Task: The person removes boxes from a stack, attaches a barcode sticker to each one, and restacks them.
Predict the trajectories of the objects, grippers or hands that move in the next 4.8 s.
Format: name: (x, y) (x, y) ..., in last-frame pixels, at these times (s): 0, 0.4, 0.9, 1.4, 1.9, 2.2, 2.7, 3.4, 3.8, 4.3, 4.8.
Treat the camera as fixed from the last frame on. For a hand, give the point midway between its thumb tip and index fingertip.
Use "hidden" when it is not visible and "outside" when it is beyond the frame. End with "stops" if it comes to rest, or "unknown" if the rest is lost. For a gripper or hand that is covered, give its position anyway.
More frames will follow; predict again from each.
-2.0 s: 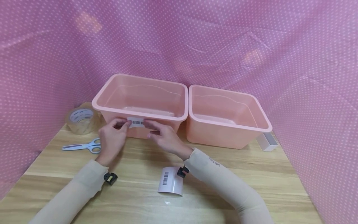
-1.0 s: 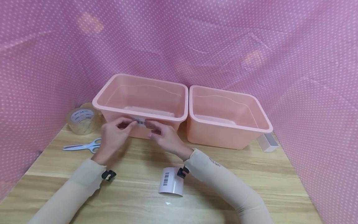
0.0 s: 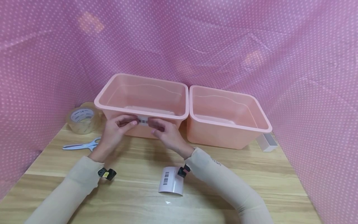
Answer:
white barcode sticker: (166, 179) (166, 179) (166, 179) (166, 179) (166, 179) (168, 180) (173, 173) (180, 164) (181, 161) (182, 161) (185, 163)
glossy sticker backing sheet: (172, 180) (172, 180) (172, 180) (172, 180) (173, 181) (175, 182) (180, 173) (183, 164) (184, 161) (185, 161) (182, 163)
left hand: (136, 120) (139, 122) (152, 135) (168, 158) (171, 168) (170, 170) (172, 163) (179, 154) stops
right hand: (147, 125) (148, 128) (159, 142) (170, 160) (173, 171) (174, 173) (178, 163) (183, 150) stops

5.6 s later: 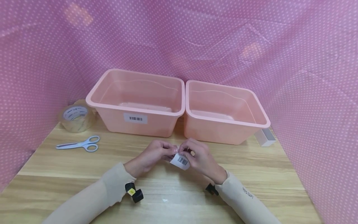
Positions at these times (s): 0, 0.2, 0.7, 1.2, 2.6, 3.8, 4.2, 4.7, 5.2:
white barcode sticker: (182, 161) (182, 161) (179, 159) (180, 160) (192, 141) (188, 140) (187, 140) (185, 140) (179, 137)
glossy sticker backing sheet: (178, 161) (178, 161) (178, 158) (177, 158) (188, 163) (180, 179) (184, 182) stops
left hand: (176, 151) (175, 152) (173, 151) (171, 152) (175, 159) (170, 165) (178, 150) (176, 146) (168, 137)
right hand: (178, 152) (178, 153) (179, 152) (182, 149) (199, 133) (196, 134) (196, 135) (194, 136) (189, 141)

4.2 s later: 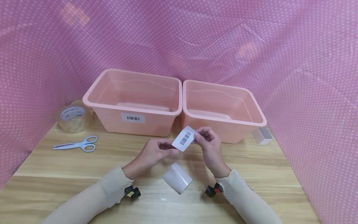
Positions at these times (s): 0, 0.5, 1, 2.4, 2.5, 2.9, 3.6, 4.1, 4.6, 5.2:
white barcode sticker: (185, 139) (182, 139) (177, 136) (199, 134) (202, 133) (212, 129) (220, 129) stops
left hand: (176, 149) (173, 145) (166, 137) (188, 132) (191, 130) (200, 127) (209, 129) (211, 130) (209, 130) (217, 134)
right hand: (193, 134) (191, 135) (186, 140) (207, 133) (210, 132) (219, 129) (227, 128) stops

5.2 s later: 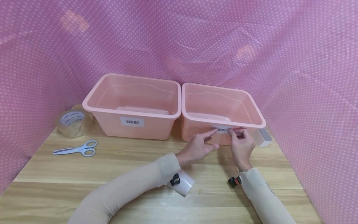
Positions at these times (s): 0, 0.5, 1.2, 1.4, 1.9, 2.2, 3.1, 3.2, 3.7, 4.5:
left hand: (216, 136) (215, 135) (214, 133) (214, 133) (212, 132) (211, 133) (182, 108) (172, 101) (138, 88) (93, 85)
right hand: (228, 129) (223, 130) (223, 129) (224, 129) (222, 128) (220, 128) (235, 115) (240, 113) (253, 110) (264, 111)

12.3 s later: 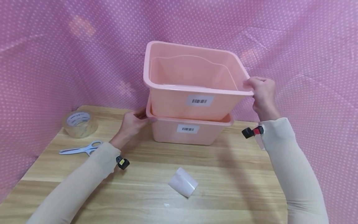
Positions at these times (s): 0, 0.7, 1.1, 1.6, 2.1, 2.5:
pink plastic bin: (195, 81) (194, 88) (191, 94) (189, 99) (188, 100) (186, 102)
white barcode sticker: (200, 101) (196, 107) (192, 114) (191, 117) (189, 117) hidden
right hand: (241, 81) (236, 91) (230, 98) (229, 102) (227, 105) (224, 107)

